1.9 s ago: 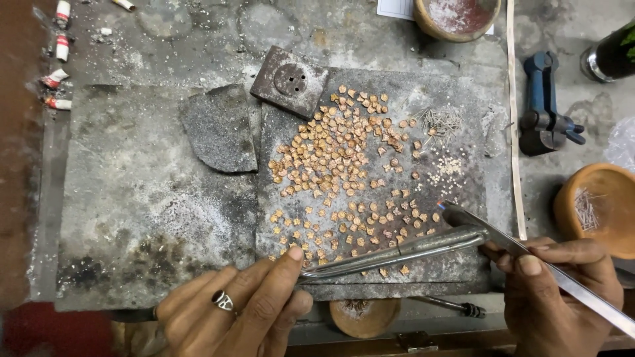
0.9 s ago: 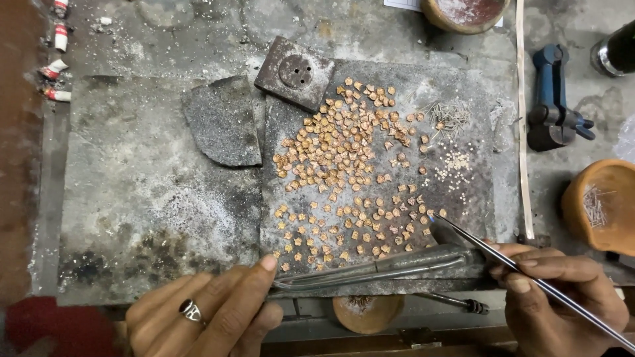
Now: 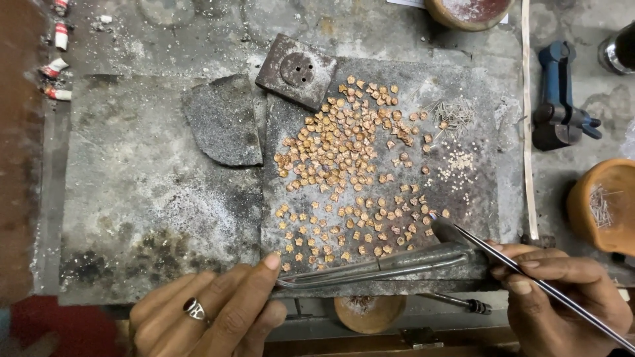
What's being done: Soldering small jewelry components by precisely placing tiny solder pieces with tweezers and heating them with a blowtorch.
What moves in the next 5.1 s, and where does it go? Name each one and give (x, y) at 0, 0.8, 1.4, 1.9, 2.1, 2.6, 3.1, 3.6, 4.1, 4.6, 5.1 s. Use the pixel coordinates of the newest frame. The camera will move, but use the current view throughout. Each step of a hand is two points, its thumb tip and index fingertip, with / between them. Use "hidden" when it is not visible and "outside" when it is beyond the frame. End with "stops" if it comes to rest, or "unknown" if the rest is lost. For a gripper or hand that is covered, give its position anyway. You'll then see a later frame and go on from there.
metal blowtorch: (385, 268) (374, 266) (336, 245) (351, 250) (360, 252) (378, 245) (386, 241) (382, 235) (380, 236) (365, 239) (371, 262)
long steel tweezers: (540, 283) (543, 284) (563, 272) (564, 197) (568, 196) (556, 258) (547, 251) (539, 249) (537, 248) (543, 263) (541, 273)
left hand: (285, 307)/(277, 260) (265, 312)/(258, 260) (209, 291)/(198, 249) (221, 301)/(214, 255) (229, 306)/(225, 257) (268, 296)/(264, 245) (282, 289)/(276, 240) (278, 286)/(273, 240) (278, 286)/(273, 240) (253, 291)/(249, 242) (265, 303)/(258, 254)
right hand: (517, 275)/(528, 275) (518, 273)/(527, 274) (549, 280)/(572, 262) (541, 189)/(563, 184) (541, 187)/(563, 184) (525, 244)/(536, 243) (521, 239)/(534, 237) (510, 240)/(526, 237) (511, 243)/(525, 233) (516, 253)/(534, 248) (523, 276)/(540, 268)

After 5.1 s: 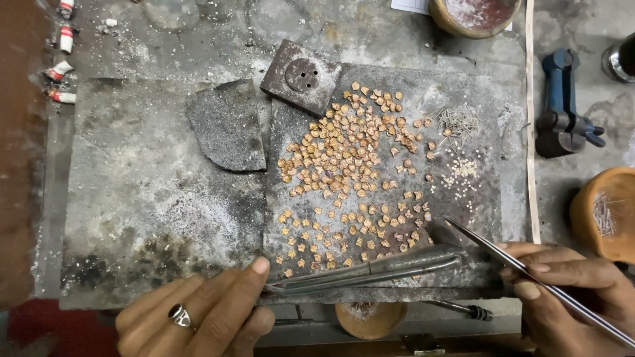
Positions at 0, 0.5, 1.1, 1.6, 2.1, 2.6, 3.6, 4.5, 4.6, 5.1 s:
metal blowtorch: (375, 272) (378, 272) (382, 277) (370, 280) (383, 279) (363, 277) (383, 275) (383, 277) (384, 277) (369, 273)
left hand: (269, 312)/(262, 263) (277, 310)/(268, 265) (282, 311)/(275, 266) (256, 296)/(250, 267) (283, 312)/(272, 269) (249, 301)/(241, 267) (286, 313)/(275, 269) (283, 314)/(274, 267) (283, 317)/(275, 268) (255, 316)/(248, 267)
right hand: (525, 286)/(542, 278) (509, 288)/(521, 279) (520, 284)/(536, 273) (517, 283)/(531, 277) (517, 285)/(531, 275) (518, 285)/(532, 274) (520, 278)/(535, 274) (518, 273)/(530, 266) stops

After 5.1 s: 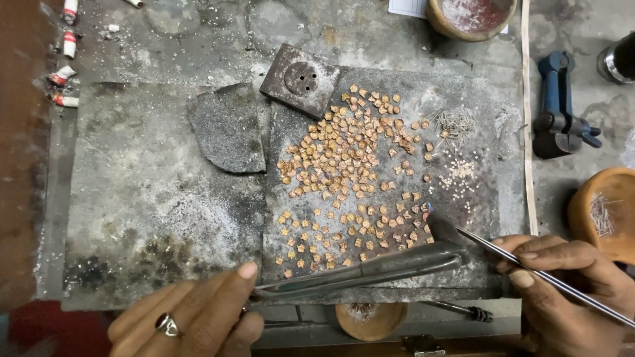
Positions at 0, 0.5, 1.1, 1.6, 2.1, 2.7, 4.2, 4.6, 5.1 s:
metal blowtorch: (367, 273) (350, 272) (356, 275) (392, 277) (399, 276) stops
long steel tweezers: (544, 277) (551, 250) (554, 249) (552, 275) (550, 275) (551, 275) (545, 286) stops
left hand: (255, 315)/(249, 267) (230, 316)/(218, 269) (236, 329)/(233, 270) (286, 325)/(281, 269) (299, 319)/(292, 268) stops
right hand: (515, 275)/(525, 266) (523, 241)/(522, 232) (528, 243)/(529, 233) (528, 262)/(537, 258) (523, 264)/(538, 265) (520, 264)/(535, 263) (518, 277)/(536, 277) stops

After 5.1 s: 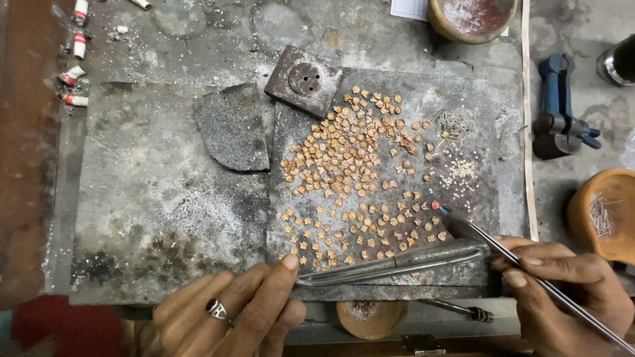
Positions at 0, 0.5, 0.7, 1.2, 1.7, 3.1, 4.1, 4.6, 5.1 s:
metal blowtorch: (399, 265) (371, 256) (346, 243) (326, 248) (341, 249) (385, 248) (386, 246) (385, 246) (344, 264)
long steel tweezers: (542, 282) (546, 285) (543, 279) (573, 228) (572, 219) (556, 264) (542, 255) (539, 255) (544, 272)
left hand: (300, 305)/(297, 262) (256, 305)/(251, 253) (213, 288)/(211, 252) (221, 320)/(202, 256) (231, 304)/(215, 253) (290, 296)/(281, 247) (294, 291)/(288, 244) (291, 293)/(286, 246) (226, 298)/(211, 263)
right hand: (513, 274)/(531, 271) (513, 274)/(533, 272) (512, 271)/(530, 270) (544, 221)/(558, 214) (532, 207)/(547, 196) (516, 248)/(534, 243) (511, 245)/(528, 241) (508, 248)/(524, 243) (525, 268)/(547, 265)

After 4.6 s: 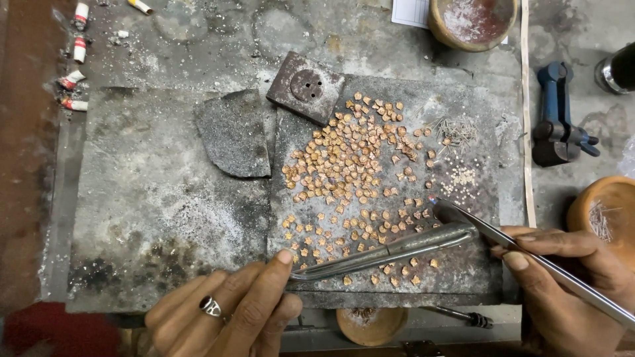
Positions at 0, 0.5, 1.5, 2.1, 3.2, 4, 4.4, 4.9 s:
metal blowtorch: (390, 254) (348, 271) (375, 294) (379, 298) (384, 295) (340, 279) (329, 271) (336, 267)
long steel tweezers: (542, 262) (546, 279) (528, 303) (527, 304) (524, 303) (526, 305) (521, 305) (576, 206)
left hand: (296, 302)/(290, 253) (228, 305)/(214, 270) (277, 310)/(266, 277) (281, 319)/(268, 280) (283, 311)/(277, 280) (221, 332)/(207, 271) (214, 315)/(204, 267) (227, 319)/(213, 260)
right hand: (511, 254)/(526, 250) (528, 275)/(550, 272) (513, 299)/(524, 299) (510, 302)/(520, 298) (509, 303)/(517, 296) (508, 302)/(516, 299) (498, 308)/(514, 296) (559, 205)/(568, 194)

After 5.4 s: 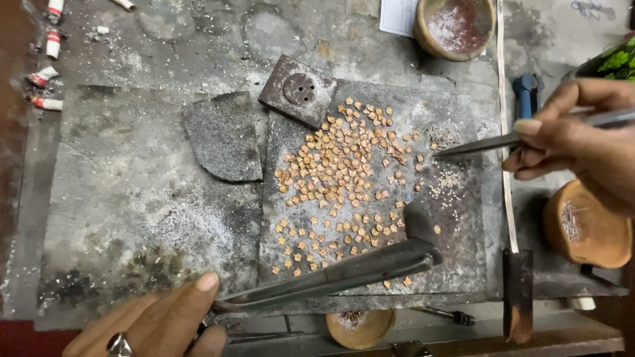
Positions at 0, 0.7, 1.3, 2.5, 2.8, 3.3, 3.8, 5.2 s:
metal blowtorch: (345, 274) (388, 262) (393, 256) (366, 264) (373, 263) (375, 261) (377, 259) hidden
long steel tweezers: (536, 134) (528, 274) (526, 274) (516, 279) (517, 276) (516, 274) (516, 274) (551, 251)
left hand: (230, 327)/(211, 272) (289, 312)/(279, 264) (299, 305)/(291, 258) (263, 312)/(255, 270) (273, 300)/(267, 265) (280, 306)/(271, 263) (284, 306)/(272, 261) unknown
right hand: (526, 128)/(537, 135) (496, 256)/(513, 256) (494, 257)/(513, 260) (486, 266)/(505, 267) (488, 267)/(505, 268) (488, 264)/(504, 264) (488, 264)/(505, 264) (503, 217)/(519, 219)

